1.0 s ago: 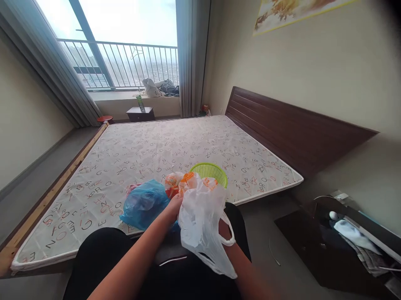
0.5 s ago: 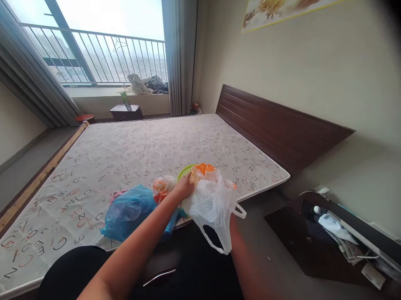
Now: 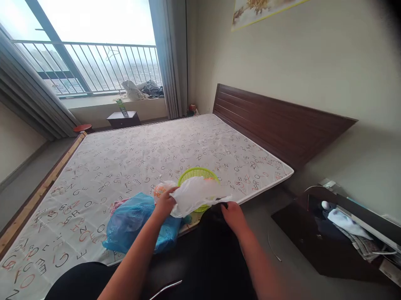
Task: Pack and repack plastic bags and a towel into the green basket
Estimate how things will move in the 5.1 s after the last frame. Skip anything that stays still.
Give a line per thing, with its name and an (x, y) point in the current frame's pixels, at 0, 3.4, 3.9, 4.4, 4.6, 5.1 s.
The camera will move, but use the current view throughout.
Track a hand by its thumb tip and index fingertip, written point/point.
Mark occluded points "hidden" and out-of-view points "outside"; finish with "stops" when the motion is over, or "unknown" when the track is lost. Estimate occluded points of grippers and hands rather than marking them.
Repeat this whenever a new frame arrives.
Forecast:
white plastic bag with orange print: (198, 194) (165, 231) (167, 230) (163, 228) (167, 230) (168, 228)
green plastic basket: (198, 182) (161, 247) (161, 249) (159, 249) (162, 250) (164, 246)
crumpled black plastic bag: (216, 215) (191, 241) (189, 246) (189, 243) (192, 240) (193, 237)
left hand: (179, 197)/(181, 187) (147, 217)/(149, 215) (162, 210)/(161, 194) (156, 202)/(160, 206) (157, 208)/(161, 205) (158, 213)/(161, 208)
right hand: (223, 204)/(220, 203) (196, 230)/(195, 217) (193, 236)/(192, 220) (193, 233)/(190, 216) (196, 231)/(193, 215) (197, 227)/(194, 213)

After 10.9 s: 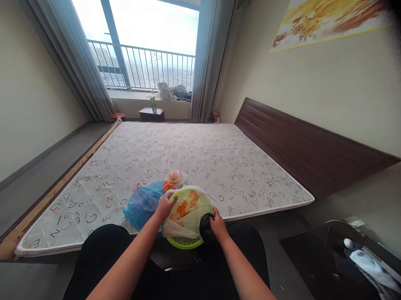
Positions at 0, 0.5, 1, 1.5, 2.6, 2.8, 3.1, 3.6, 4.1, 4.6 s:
white plastic bag with orange print: (187, 212) (186, 211) (187, 212) (186, 212) (186, 211) (186, 211) (185, 211) (186, 210) (182, 207) (177, 208)
green plastic basket: (187, 222) (187, 221) (187, 221) (186, 222) (186, 221) (186, 221) (186, 220) (187, 219) (184, 213) (182, 211)
crumpled black plastic bag: (206, 225) (206, 225) (206, 225) (206, 226) (206, 225) (206, 225) (205, 225) (205, 224) (209, 220) (192, 198)
left hand: (177, 196)/(179, 195) (177, 196)/(179, 194) (177, 196)/(178, 195) (177, 196)/(179, 195) (176, 196)/(177, 195) (175, 197)/(175, 195) (175, 196)/(176, 194) (175, 195)/(176, 194) (169, 195)/(169, 195) (166, 203)/(166, 200)
right hand: (211, 217)/(210, 206) (211, 217)/(210, 206) (211, 217)/(210, 206) (211, 217)/(210, 206) (210, 216)/(209, 205) (210, 216)/(209, 204) (210, 216)/(208, 205) (210, 216)/(208, 204) (215, 212)/(216, 203) (197, 202)/(194, 195)

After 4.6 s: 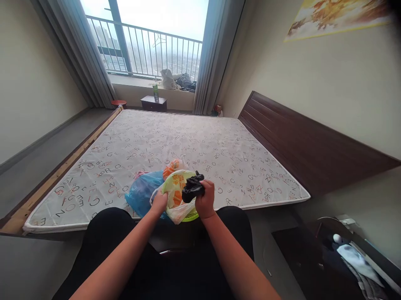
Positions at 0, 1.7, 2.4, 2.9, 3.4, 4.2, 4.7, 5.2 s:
white plastic bag with orange print: (177, 197) (181, 192) (192, 191) (193, 193) (196, 190) (201, 186) (196, 189) (189, 193)
green plastic basket: (182, 200) (176, 196) (182, 195) (179, 195) (178, 193) (176, 188) stops
crumpled black plastic bag: (193, 187) (181, 202) (178, 201) (180, 202) (183, 194) (147, 177) stops
left hand: (167, 192)/(166, 189) (167, 193)/(168, 187) (172, 198)/(175, 186) (173, 197)/(176, 185) unknown
right hand: (198, 192)/(195, 185) (190, 230)/(185, 225) (183, 206)/(181, 195) (183, 206)/(179, 197) (191, 195)/(187, 191) (181, 183)/(181, 186) unknown

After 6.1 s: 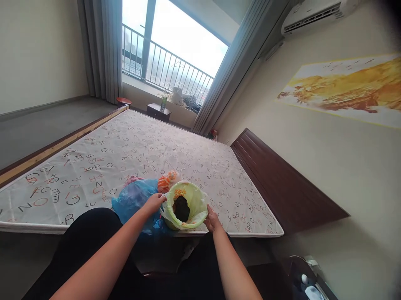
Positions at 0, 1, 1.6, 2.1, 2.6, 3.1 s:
white plastic bag with orange print: (185, 207) (193, 215) (182, 212) (181, 209) (181, 209) (186, 214)
left hand: (168, 196)/(166, 201) (182, 202)/(184, 195) unknown
right hand: (207, 203)/(204, 206) (208, 208)/(208, 209) (192, 211)/(189, 200) (184, 216)/(178, 204) (188, 217)/(184, 217) (193, 207)/(190, 208)

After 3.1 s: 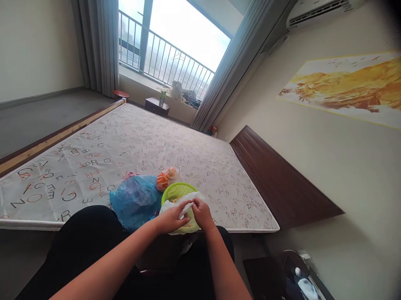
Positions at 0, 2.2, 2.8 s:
white plastic bag with orange print: (185, 212) (180, 207) (180, 206)
left hand: (188, 220)/(193, 204) (185, 210)/(185, 214) (183, 206)/(187, 207)
right hand: (193, 204)/(190, 206) (183, 217)/(182, 220) (183, 216)/(183, 220)

